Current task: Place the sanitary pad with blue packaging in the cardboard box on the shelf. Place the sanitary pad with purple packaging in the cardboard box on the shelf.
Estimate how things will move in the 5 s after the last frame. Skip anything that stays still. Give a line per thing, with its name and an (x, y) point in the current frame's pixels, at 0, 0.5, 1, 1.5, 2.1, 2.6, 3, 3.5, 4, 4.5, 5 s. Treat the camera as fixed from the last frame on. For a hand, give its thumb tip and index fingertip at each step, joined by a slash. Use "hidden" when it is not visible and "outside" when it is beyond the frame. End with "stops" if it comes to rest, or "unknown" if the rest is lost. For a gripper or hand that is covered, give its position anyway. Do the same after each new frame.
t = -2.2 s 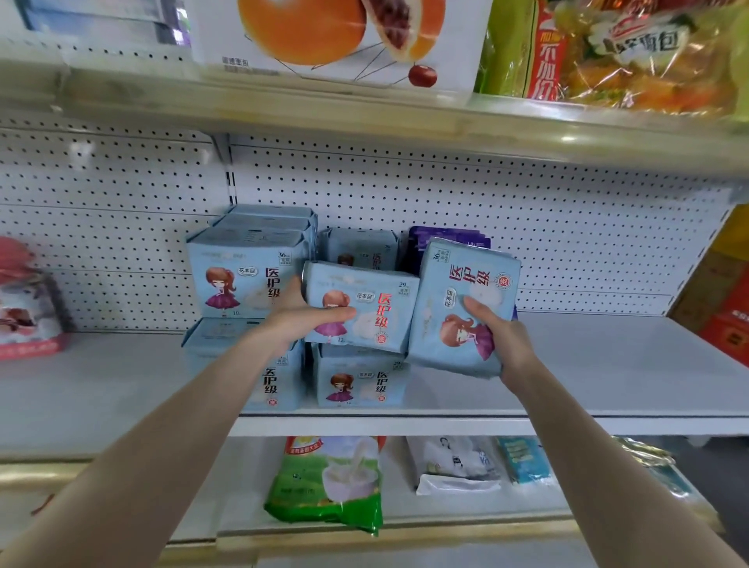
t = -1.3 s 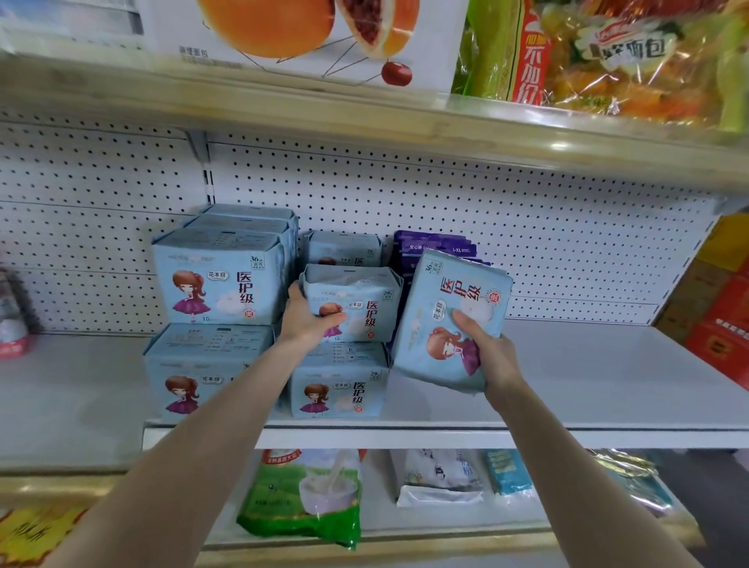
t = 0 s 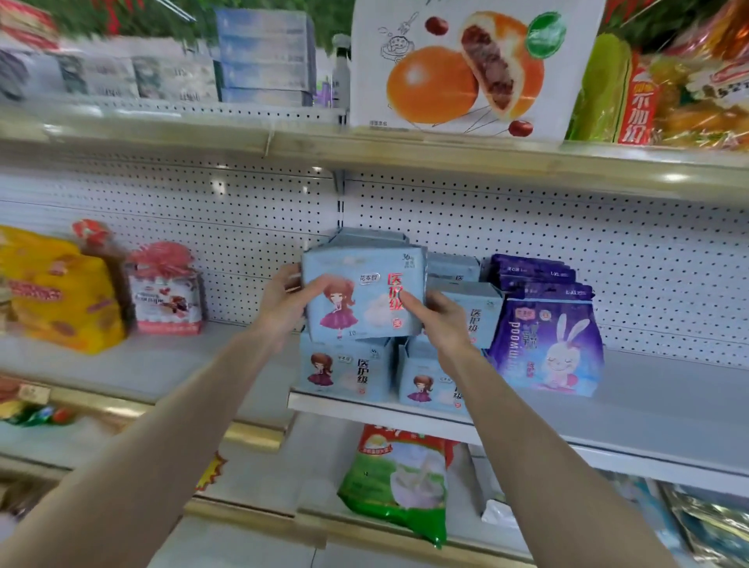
small light blue sanitary pad pack: (470, 313) (470, 313) (470, 313) (470, 313) (470, 313) (453, 315) (446, 310) (445, 292) (441, 291) (446, 283) (446, 283)
large light blue sanitary pad pack: (364, 292) (333, 298) stops
left hand: (332, 276)/(314, 270) (303, 276)/(300, 265) (303, 278)/(301, 267) (298, 274)/(275, 259) (387, 301)/(353, 276) (443, 313)/(405, 302) (432, 305)/(406, 299) (429, 282)/(441, 288) (418, 279)/(423, 280) (431, 284)/(423, 281) (516, 351)/(497, 336)
right hand: (402, 297)/(407, 296) (372, 296)/(384, 298) (367, 292)/(381, 296) (382, 290)/(398, 297) (476, 308)/(483, 311) (502, 316)/(506, 312) (483, 309)/(484, 303) (475, 292)/(477, 289) (470, 292)/(472, 288) (485, 296)/(485, 297) (581, 352)/(576, 354)

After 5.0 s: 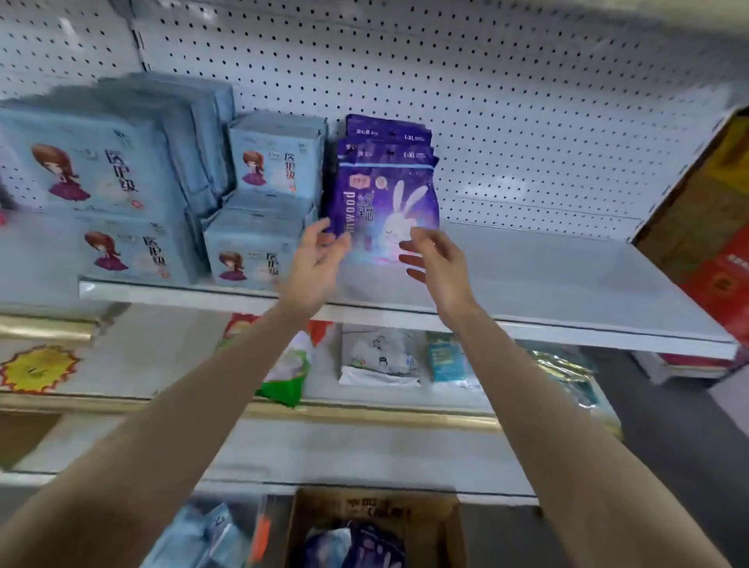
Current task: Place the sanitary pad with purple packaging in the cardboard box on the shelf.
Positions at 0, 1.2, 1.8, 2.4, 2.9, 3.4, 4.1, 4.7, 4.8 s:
purple rabbit-print sanitary pad pouch: (377, 550) (377, 550) outside outside outside outside outside (469, 530) (485, 497)
purple rabbit-print sanitary pad pouch: (325, 548) (325, 548) (325, 548) (325, 548) outside outside outside outside (456, 562)
left hand: (342, 239)/(329, 223) outside outside outside outside outside outside (418, 554)/(404, 533) (439, 534)/(426, 508)
right hand: (410, 233)/(406, 235) (423, 560)/(425, 565) outside outside outside outside outside (455, 515)/(455, 500) (472, 486)/(464, 471)

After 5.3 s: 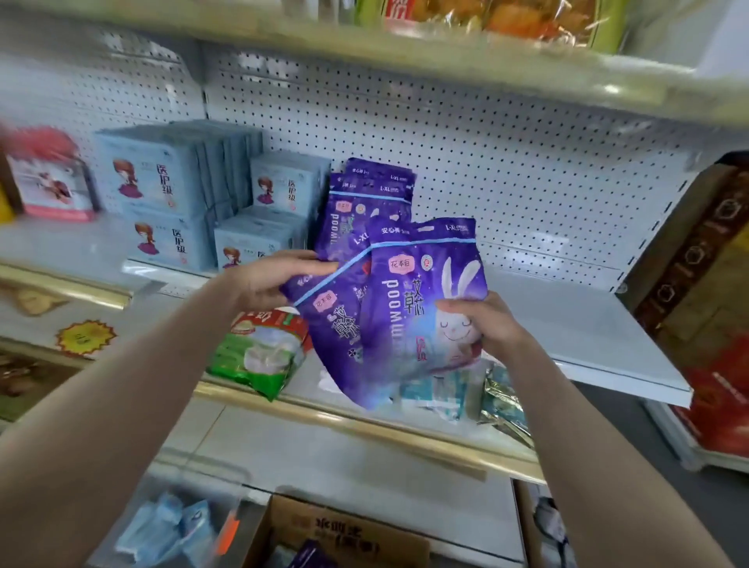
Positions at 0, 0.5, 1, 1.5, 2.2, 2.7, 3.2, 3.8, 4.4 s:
purple rabbit-print sanitary pad pouch: (424, 299) (429, 237) (376, 216) (344, 198) (360, 205) (357, 207) (359, 207) (359, 196) (359, 196)
purple rabbit-print sanitary pad pouch: (335, 316) (340, 228) (295, 206) (309, 188) (330, 184) (328, 184) hidden hidden hidden
left hand: (344, 273)/(345, 269) (362, 259)/(356, 238) (315, 227)/(316, 212) (332, 227)/(335, 206) (345, 233)/(331, 207) (344, 235)/(320, 202) (342, 245)/(321, 210) (344, 226)/(315, 192) (357, 310)/(340, 287)
right hand: (435, 308)/(438, 307) (427, 248)/(430, 250) (396, 232)/(401, 229) (372, 222)/(399, 219) (368, 223)/(403, 223) (370, 232)/(406, 218) (374, 252)/(400, 226) (378, 227)/(422, 222) (400, 310)/(416, 307)

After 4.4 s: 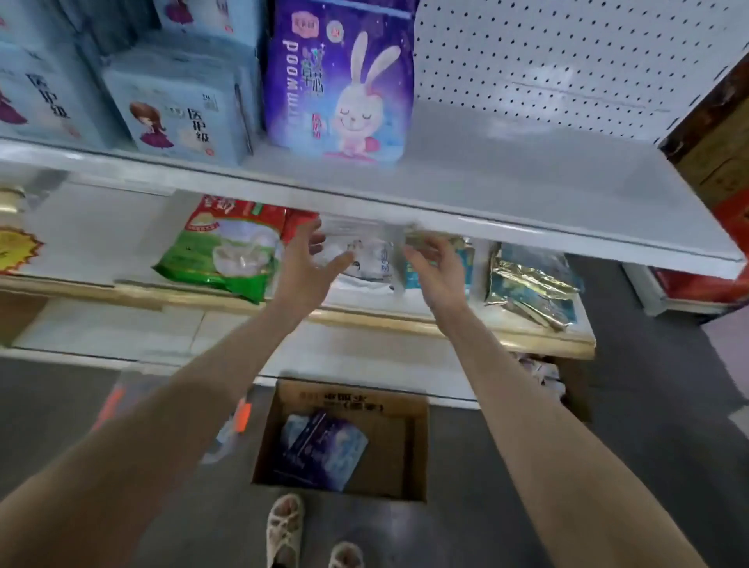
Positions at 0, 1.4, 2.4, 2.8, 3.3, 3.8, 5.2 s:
pair of purple sanitary pad pouches: (321, 451) (322, 479) (326, 469) (327, 449) (336, 360) (359, 222) hidden
left hand: (350, 254)/(321, 223) (311, 475)/(287, 467) (314, 474)/(308, 466) (310, 456)/(308, 444) (302, 348)/(300, 327) (300, 169)/(303, 150) outside/(370, 56)
right hand: (405, 247)/(421, 239) (339, 478)/(364, 463) (344, 478)/(364, 466) (353, 456)/(365, 443) (372, 337)/(383, 322) (410, 191)/(424, 177) (359, 183)/(378, 131)

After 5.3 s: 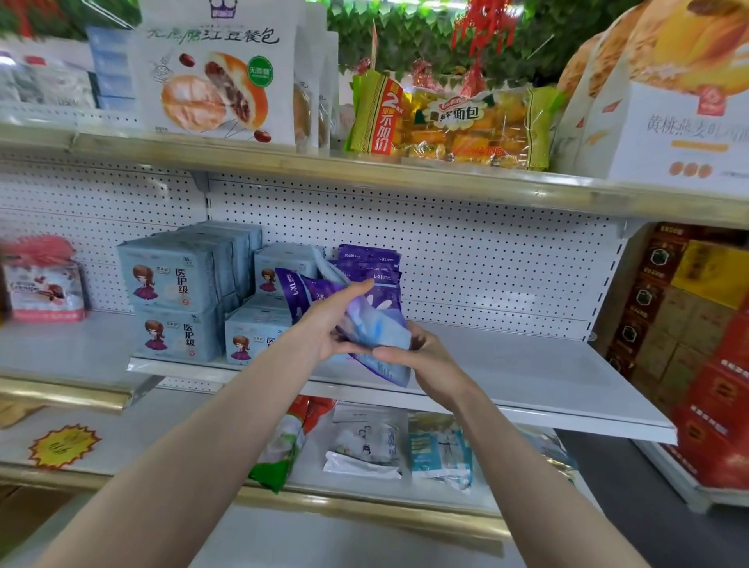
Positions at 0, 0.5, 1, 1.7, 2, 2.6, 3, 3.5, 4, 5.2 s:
pair of purple sanitary pad pouches: (353, 316) (375, 313) (379, 336) (380, 350) (373, 349) (357, 327) (361, 326) (360, 325) (358, 324) (358, 318)
left hand: (381, 286)/(369, 304) (353, 329)/(353, 309) (332, 311)/(333, 307) (361, 350)/(361, 327) (361, 340)/(356, 325) (332, 334)/(328, 319) (336, 334)/(322, 313) (339, 348)/(316, 317) (337, 347)/(313, 314) (343, 331)/(322, 310)
right hand: (373, 358)/(373, 335) (397, 319)/(406, 319) (428, 347)/(437, 329) (408, 336)/(438, 304) (401, 352)/(401, 342) (375, 354)/(380, 345) (374, 353)/(385, 341) (376, 357)/(395, 342) (367, 347)/(411, 336) (373, 327)/(390, 328)

